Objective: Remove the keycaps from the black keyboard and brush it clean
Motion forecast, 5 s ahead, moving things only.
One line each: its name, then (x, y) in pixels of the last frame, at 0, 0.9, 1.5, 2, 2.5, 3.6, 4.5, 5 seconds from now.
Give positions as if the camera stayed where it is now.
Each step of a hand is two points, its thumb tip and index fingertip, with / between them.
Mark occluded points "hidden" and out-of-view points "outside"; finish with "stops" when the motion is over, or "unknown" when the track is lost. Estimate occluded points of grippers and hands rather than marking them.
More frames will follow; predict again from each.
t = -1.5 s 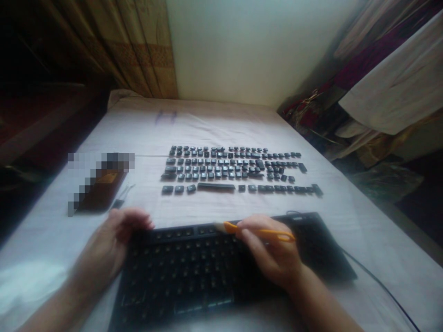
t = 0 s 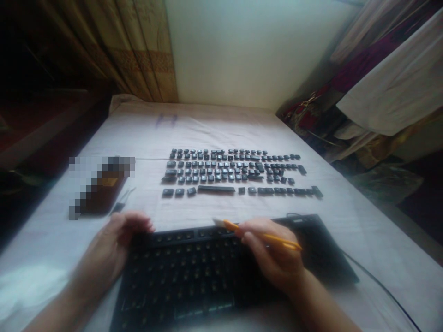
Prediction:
orange cleaning brush: (258, 235) (257, 240) (247, 241) (249, 242) (246, 243) (248, 244) (252, 241) (245, 244)
black keyboard: (233, 268) (233, 270) (234, 270) (233, 271) (234, 272) (241, 271) stops
left hand: (125, 211)/(141, 221) (124, 211)/(142, 221) (125, 212)/(141, 222) (125, 212)/(142, 222) (126, 211)/(144, 220) (142, 220)/(146, 208) (148, 224)/(155, 215) (148, 224)/(155, 215)
right hand: (249, 233)/(239, 235) (251, 237)/(238, 240) (239, 240)/(228, 242) (245, 239)/(233, 243) (239, 241)/(226, 241) (243, 240)/(237, 245) (249, 240)/(240, 243) (243, 242)/(234, 246)

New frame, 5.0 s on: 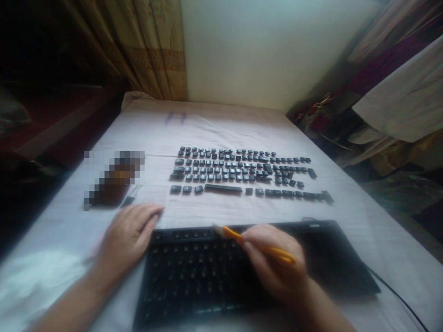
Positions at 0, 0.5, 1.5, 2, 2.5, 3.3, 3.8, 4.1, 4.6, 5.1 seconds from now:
orange cleaning brush: (253, 243) (256, 245) (255, 245) (256, 245) (253, 250) (250, 249) (254, 244) (256, 233) (253, 225) (245, 235)
black keyboard: (249, 270) (249, 270) (249, 270) (251, 272) (257, 274) (258, 273) (258, 273) (261, 273) (266, 258) (261, 254)
left hand: (156, 218)/(162, 210) (156, 218)/(162, 210) (154, 218)/(161, 209) (158, 219)/(161, 209) (161, 222)/(164, 209) (161, 222)/(164, 209) (160, 223)/(165, 210) (160, 220)/(165, 206) (164, 206)/(167, 195) (164, 208)/(166, 199)
right hand: (251, 242)/(242, 245) (253, 242)/(245, 247) (252, 241)/(243, 245) (255, 246)/(244, 245) (252, 247)/(242, 252) (250, 247)/(239, 251) (253, 244)/(241, 243) (253, 233)/(243, 231) (250, 225)/(241, 224) (244, 234)/(234, 236)

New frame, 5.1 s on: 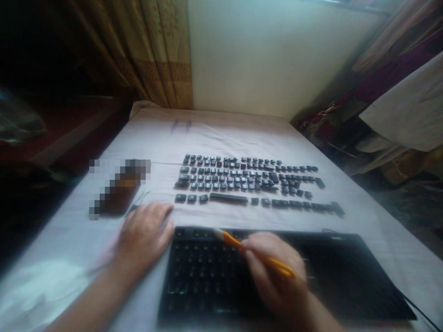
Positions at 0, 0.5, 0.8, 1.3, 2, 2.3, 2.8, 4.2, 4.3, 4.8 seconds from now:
orange cleaning brush: (253, 251) (254, 248) (252, 251) (254, 251) (250, 251) (252, 252) (245, 258) (242, 255) (243, 255) (246, 238)
right hand: (253, 249)/(242, 253) (254, 249)/(244, 248) (252, 250)/(243, 252) (253, 251)/(244, 253) (251, 251)/(240, 253) (255, 253)/(241, 254) (247, 258)/(235, 259) (243, 255)/(230, 256) (245, 255)/(232, 256) (245, 239)/(239, 235)

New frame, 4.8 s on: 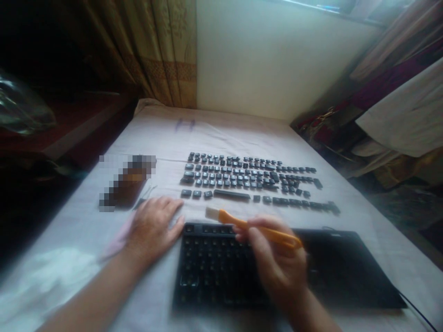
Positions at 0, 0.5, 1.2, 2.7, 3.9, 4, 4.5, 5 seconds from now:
orange cleaning brush: (253, 228) (240, 241) (244, 242) (237, 243) (219, 246) (221, 244) (216, 247) (218, 249)
right hand: (251, 229)/(247, 224) (240, 241)/(233, 241) (243, 242)/(234, 241) (236, 244)/(227, 243) (221, 248)/(212, 245) (223, 248)/(214, 245) (218, 249)/(209, 249) (220, 251)/(209, 251)

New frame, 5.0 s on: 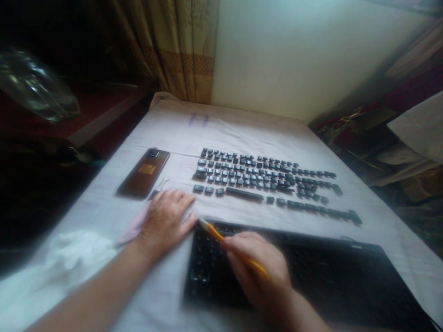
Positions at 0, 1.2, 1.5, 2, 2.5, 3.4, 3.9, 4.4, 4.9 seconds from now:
orange cleaning brush: (233, 247) (236, 255) (233, 253) (238, 250) (232, 253) (244, 251) (249, 251) (248, 250) (243, 252)
left hand: (193, 210)/(195, 200) (191, 207)/(195, 200) (191, 207)/(195, 200) (191, 207)/(195, 200) (191, 207)/(195, 200) (192, 208)/(195, 200) (192, 208)/(195, 200) (196, 209)/(195, 201) (200, 217)/(198, 207)
right hand: (234, 249)/(224, 248) (240, 259)/(228, 260) (239, 256)/(227, 257) (242, 256)/(231, 254) (233, 258)/(224, 256) (247, 252)/(239, 251) (251, 251)/(241, 251) (253, 251)/(242, 251) (247, 255)/(237, 255)

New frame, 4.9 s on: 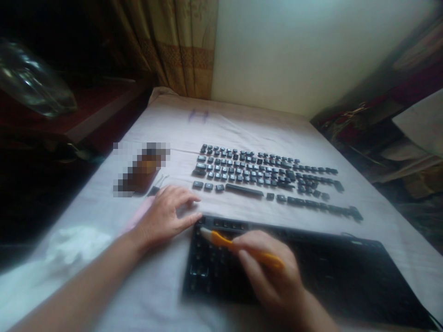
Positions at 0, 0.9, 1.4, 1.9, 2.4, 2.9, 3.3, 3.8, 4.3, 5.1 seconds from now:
orange cleaning brush: (242, 248) (243, 247) (248, 249) (270, 240) (253, 248) (257, 243) (248, 250) (256, 250) (252, 248) (275, 238)
left hand: (199, 213)/(198, 203) (199, 215)/(195, 217) (199, 216)/(195, 217) (198, 215)/(192, 218) stops
right hand: (246, 250)/(235, 250) (246, 249)/(235, 250) (251, 248)/(240, 251) (269, 239)/(260, 240) (255, 248)/(246, 249) (259, 249)/(248, 244) (250, 251)/(240, 254) (258, 252)/(247, 252) (255, 252)/(242, 251) (273, 241)/(265, 236)

